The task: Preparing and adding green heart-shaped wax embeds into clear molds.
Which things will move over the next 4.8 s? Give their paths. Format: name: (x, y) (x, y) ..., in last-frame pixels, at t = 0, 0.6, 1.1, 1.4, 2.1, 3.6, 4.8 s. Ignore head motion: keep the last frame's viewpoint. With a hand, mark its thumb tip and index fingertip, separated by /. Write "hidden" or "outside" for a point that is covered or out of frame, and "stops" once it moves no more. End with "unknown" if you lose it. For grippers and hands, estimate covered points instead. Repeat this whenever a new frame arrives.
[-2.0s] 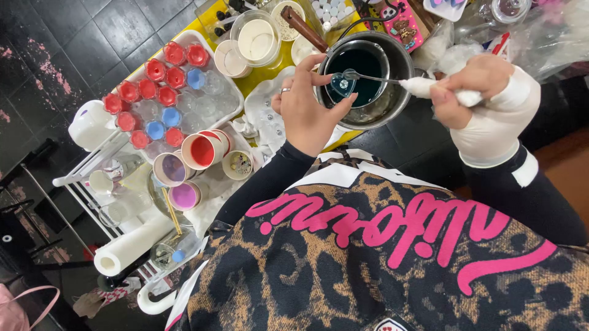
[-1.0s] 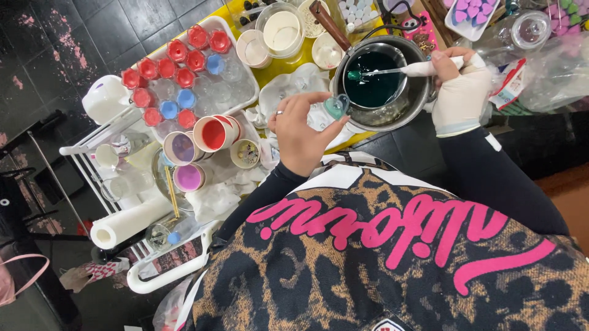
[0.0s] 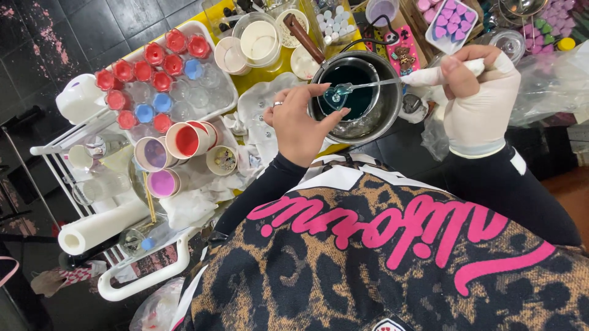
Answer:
clear heart-shaped mold: (336, 97) (331, 97) (318, 98) (306, 99) (302, 94) (307, 93) (311, 87)
metal spoon with white wrapped handle: (410, 79) (414, 80) (383, 82) (378, 80) (381, 77) (369, 86) (382, 80)
left hand: (344, 113)/(325, 89) (341, 112)/(321, 91) (327, 114)/(307, 93) (315, 116)/(296, 94) (310, 112)/(292, 87) (314, 111)/(295, 87) (318, 103)/(300, 79)
right hand: (451, 64)/(453, 70) (456, 73)/(464, 74) (400, 74)/(405, 74) (408, 68)/(412, 70) (420, 63)/(426, 67) (384, 80)/(389, 80) (421, 69)/(425, 73)

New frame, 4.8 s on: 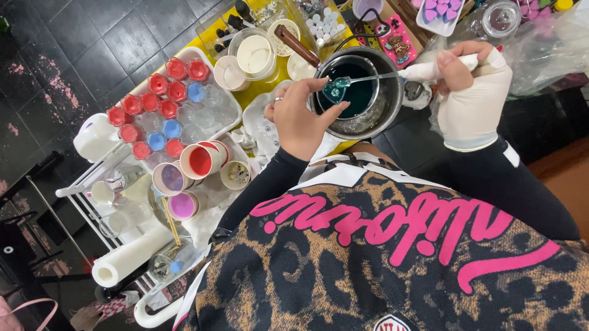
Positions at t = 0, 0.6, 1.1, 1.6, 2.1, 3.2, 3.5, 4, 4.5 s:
clear heart-shaped mold: (335, 91) (333, 92) (331, 95) (329, 101) (339, 101) (336, 97) (335, 99) (325, 101) (331, 99)
metal spoon with white wrapped handle: (406, 74) (396, 93) (401, 76) (384, 77) (408, 68) (404, 88) (406, 73) (383, 79) (412, 67)
left hand: (343, 105)/(323, 84) (343, 108)/(322, 86) (340, 111)/(320, 91) (339, 117)/(318, 97) (347, 116)/(330, 96) (345, 112)/(327, 91) (343, 114)/(325, 94) (335, 117)/(315, 97) (341, 116)/(321, 95)
right hand: (446, 57)/(450, 60) (420, 94)/(436, 95) (427, 68)/(431, 69) (413, 60)/(417, 60) (449, 49)/(456, 50) (441, 82)/(447, 87) (436, 66)/(440, 70) (411, 63)/(417, 64) (454, 52)/(459, 53)

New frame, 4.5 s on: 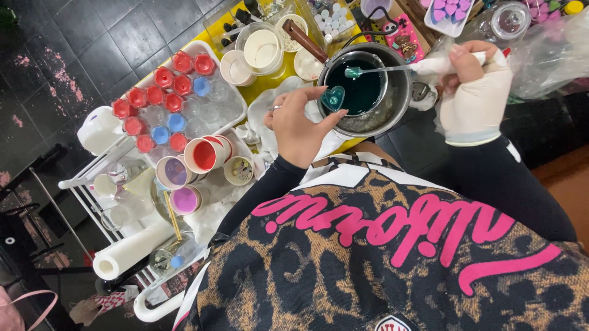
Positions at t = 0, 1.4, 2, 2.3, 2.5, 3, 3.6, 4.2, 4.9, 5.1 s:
metal spoon with white wrapped handle: (415, 66) (406, 72) (394, 76) (413, 69) (412, 76) (406, 85) (404, 90) (416, 84) (381, 83) (394, 68)
right hand: (459, 51)/(463, 52) (433, 64)/(442, 62) (428, 60)/(431, 61) (455, 53)/(462, 55) (454, 59)/(461, 59) (444, 75)/(449, 73) (436, 89)/(446, 93) (451, 82)/(462, 85) (388, 85)/(397, 75) (415, 61)/(419, 58)

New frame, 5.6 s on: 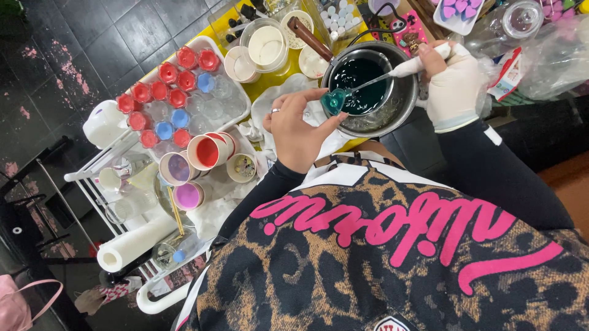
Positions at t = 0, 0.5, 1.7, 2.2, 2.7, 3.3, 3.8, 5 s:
clear heart-shaped mold: (333, 101) (334, 98) (348, 89) (343, 91) (339, 98) (347, 94) stops
metal spoon with white wrapped handle: (395, 73) (414, 58) (417, 82) (415, 66) (401, 71) (430, 61) (424, 76) (401, 70)
left hand: (343, 117)/(325, 96) (343, 115)/(325, 93) (357, 103)/(338, 81) (352, 108)/(333, 85) (348, 113)/(330, 90) (355, 111)/(339, 89) stops
right hand: (424, 48)/(424, 51) (455, 31)/(458, 35) (445, 74)/(454, 74) (441, 52)/(444, 54) (433, 49)/(436, 49) (482, 34)/(484, 37) (465, 59)/(467, 69) (426, 49)/(428, 48)

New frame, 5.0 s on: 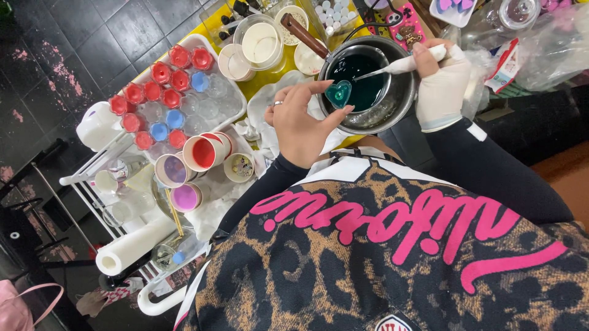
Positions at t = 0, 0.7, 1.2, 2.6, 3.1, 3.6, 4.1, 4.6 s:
metal spoon with white wrapped handle: (393, 68) (423, 54) (418, 72) (397, 64) (417, 60) (412, 78) (422, 60) (394, 69)
right hand: (418, 47)/(420, 46) (475, 29)/(473, 36) (463, 55)/(464, 64) (434, 43)/(434, 45) (465, 33)/(465, 36) (449, 63)/(451, 66) (456, 45)/(458, 51) (427, 46)/(427, 47)

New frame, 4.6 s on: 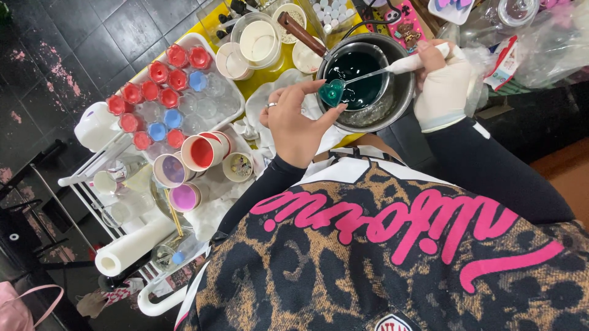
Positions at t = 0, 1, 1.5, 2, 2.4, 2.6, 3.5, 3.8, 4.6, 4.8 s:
metal spoon with white wrapped handle: (392, 68) (414, 73) (406, 88) (397, 68) (396, 65) (410, 56) (404, 90) (423, 69) (395, 64) (410, 55)
right hand: (424, 45)/(425, 46) (458, 53)/(455, 63) (439, 84)/(447, 87) (416, 51)/(422, 48) (432, 42)/(433, 44) (451, 33)/(453, 34) (435, 83)/(445, 90) (472, 50)/(464, 52) (431, 41)/(431, 44) (448, 32)/(449, 36)

